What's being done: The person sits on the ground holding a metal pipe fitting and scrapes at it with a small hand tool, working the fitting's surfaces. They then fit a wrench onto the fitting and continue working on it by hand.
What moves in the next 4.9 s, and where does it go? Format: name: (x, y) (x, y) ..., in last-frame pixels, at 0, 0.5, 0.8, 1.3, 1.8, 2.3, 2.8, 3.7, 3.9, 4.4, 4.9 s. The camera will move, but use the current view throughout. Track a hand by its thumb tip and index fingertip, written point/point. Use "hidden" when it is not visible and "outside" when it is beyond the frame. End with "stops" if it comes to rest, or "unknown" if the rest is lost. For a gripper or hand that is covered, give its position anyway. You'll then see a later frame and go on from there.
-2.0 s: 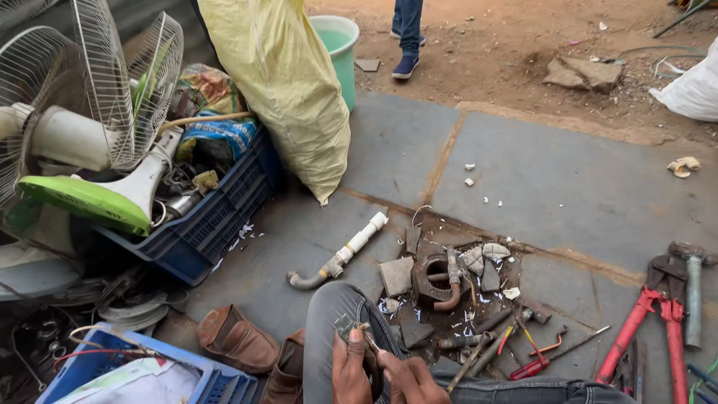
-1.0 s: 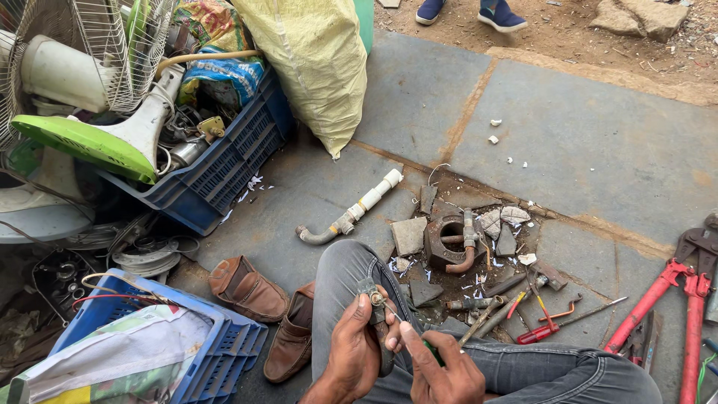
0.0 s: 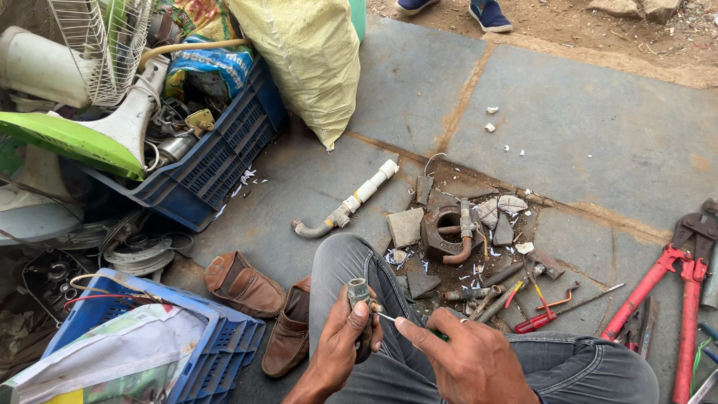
metal valve fitting with curved pipe: (362, 318) (351, 341) (339, 349) (353, 355) (356, 359) (351, 370) (347, 379) (335, 387) (323, 389) (312, 394) (304, 387)
small green-handled screwdriver: (417, 328) (385, 342) (365, 346) (383, 366) (383, 367) (377, 377) (385, 375) (367, 384) (352, 388) (334, 382) (334, 395)
left hand: (359, 298)/(377, 301) (350, 319)/(361, 331) (337, 321)/(350, 334) (347, 326)/(362, 340) (343, 330)/(366, 342) (340, 341)/(359, 346) (340, 351)/(358, 357) (329, 360)/(347, 364) (318, 362)/(336, 367) (314, 368)/(324, 377) (308, 358)/(321, 367)
right hand: (424, 349)/(398, 319) (400, 359)/(377, 338) (382, 367)/(370, 348) (390, 385)/(378, 361) (385, 380)/(378, 362) (377, 386)/(375, 368) (390, 390)/(379, 372) (369, 400)/(361, 381) (353, 403)/(346, 385) (338, 391)/(336, 380) outside/(327, 388)

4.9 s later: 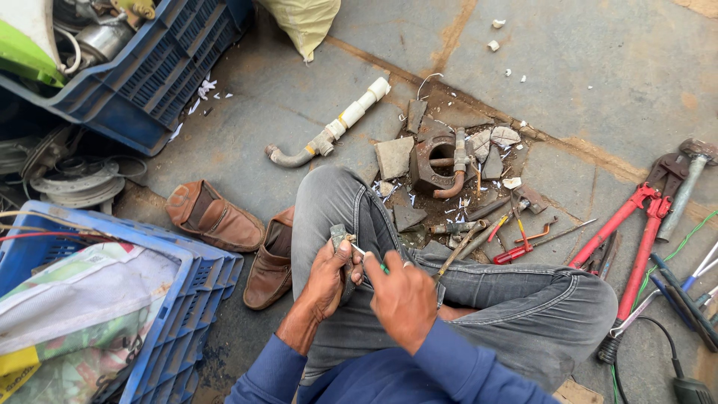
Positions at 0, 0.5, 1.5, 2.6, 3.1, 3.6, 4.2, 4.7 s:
metal valve fitting with curved pipe: (343, 263) (325, 269) (310, 273) (312, 274) (311, 273) (310, 273) (315, 270) (319, 261)
small green-handled screwdriver: (377, 264) (351, 273) (343, 268) (340, 254) (340, 255) (321, 248) (335, 251) (346, 253)
left hand: (346, 238)/(355, 247) (321, 245)/(336, 259) (304, 253)/(323, 251) (309, 252)/(327, 252) (309, 251)/(326, 251) (310, 253)/(324, 253) (302, 236)/(331, 245) (303, 227)/(327, 246)
right hand: (382, 285)/(370, 258) (355, 282)/(345, 264) (347, 280)/(335, 263) (363, 269)/(339, 254) (362, 271)/(337, 254) (335, 268)/(331, 256) (324, 264)/(334, 250) (351, 270)/(341, 247)

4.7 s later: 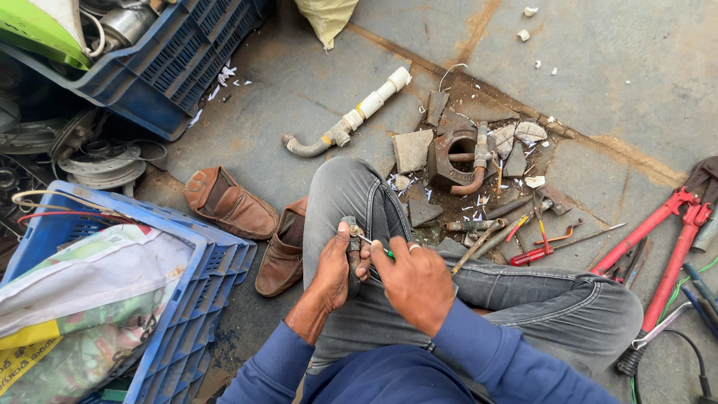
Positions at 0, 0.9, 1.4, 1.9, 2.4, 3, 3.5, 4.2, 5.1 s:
metal valve fitting with curved pipe: (352, 255) (350, 253) (354, 251) (361, 249) (361, 251) (386, 247) (388, 246) (384, 249) (389, 252)
small green-handled screwdriver: (384, 250) (380, 253) (390, 245) (403, 238) (411, 233) (420, 228) (424, 244) (426, 246) (445, 235)
left hand: (339, 221)/(361, 241) (333, 219)/(360, 231) (341, 218)/(362, 233) (348, 216)/(370, 233) (349, 218)/(375, 233) (373, 214)/(395, 232) (372, 213)/(395, 232) (380, 231)/(396, 231) (388, 235)/(403, 240)
right hand: (387, 267)/(378, 244) (382, 263)/(370, 244) (395, 258)/(384, 241) (412, 250)/(393, 234) (391, 235)/(393, 229) (430, 248)/(417, 231) (430, 257)/(416, 235) (432, 255)/(419, 239) (457, 250)/(434, 233)

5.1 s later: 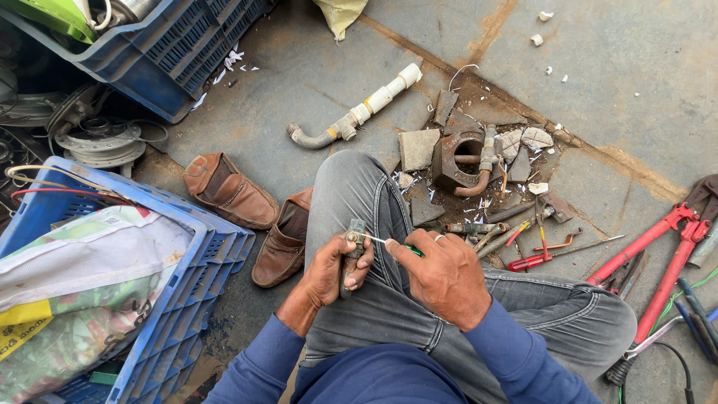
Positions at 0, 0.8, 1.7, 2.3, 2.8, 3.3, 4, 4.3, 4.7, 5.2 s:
metal valve fitting with curved pipe: (351, 257) (369, 261) (370, 261) (364, 262) (359, 263) (364, 263) (372, 267) (375, 265) (379, 264) (382, 268)
small green-handled screwdriver: (401, 246) hidden (412, 233) (408, 241) (406, 236) (405, 236) (413, 243) stops
left hand: (351, 241)/(366, 245) (374, 249)/(383, 250) (372, 245)/(385, 249) (364, 245)/(379, 251) (361, 247)/(375, 252) (366, 248)/(380, 253) (373, 251)/(388, 255) (380, 252)/(388, 260) (384, 247)/(394, 255) (399, 258)/(394, 267)
right hand: (411, 260)/(390, 243) (408, 264)/(405, 252) (422, 242)/(410, 237) (412, 247)/(401, 241) (429, 251)/(398, 239) (427, 251)/(405, 239) (438, 260)/(414, 246) (410, 264)/(411, 255) (402, 256)/(404, 247) (430, 261)/(407, 247)

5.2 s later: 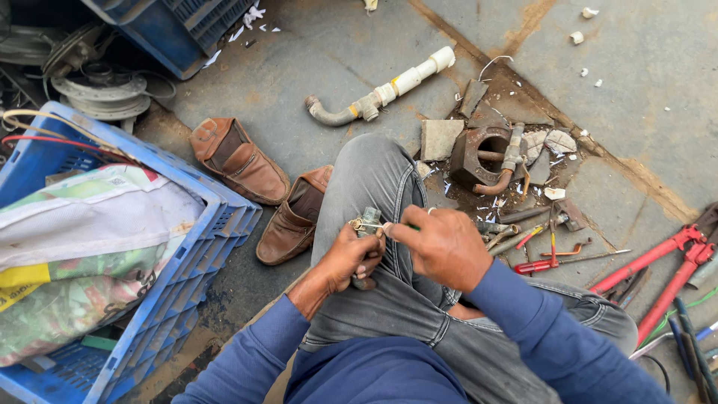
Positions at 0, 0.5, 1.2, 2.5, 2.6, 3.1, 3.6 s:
metal valve fitting with curved pipe: (363, 247) (369, 250) (386, 251) (377, 237) (375, 239) (355, 234) (345, 230)
small green-handled screwdriver: (396, 227) (409, 225) (419, 236) (421, 229) (425, 228) (395, 196) (390, 193)
left hand: (381, 239)/(375, 248) (389, 244)/(386, 248) (408, 242)/(401, 235) (400, 221)/(394, 228) (399, 222)/(393, 229) (384, 218)/(372, 228) (376, 207)/(365, 220)
right hand: (411, 244)/(390, 229) (420, 240)/(403, 226) (434, 259)/(428, 243) (428, 240)/(415, 226) (438, 244)/(417, 227) (411, 212)/(400, 201) (403, 200)/(393, 191)

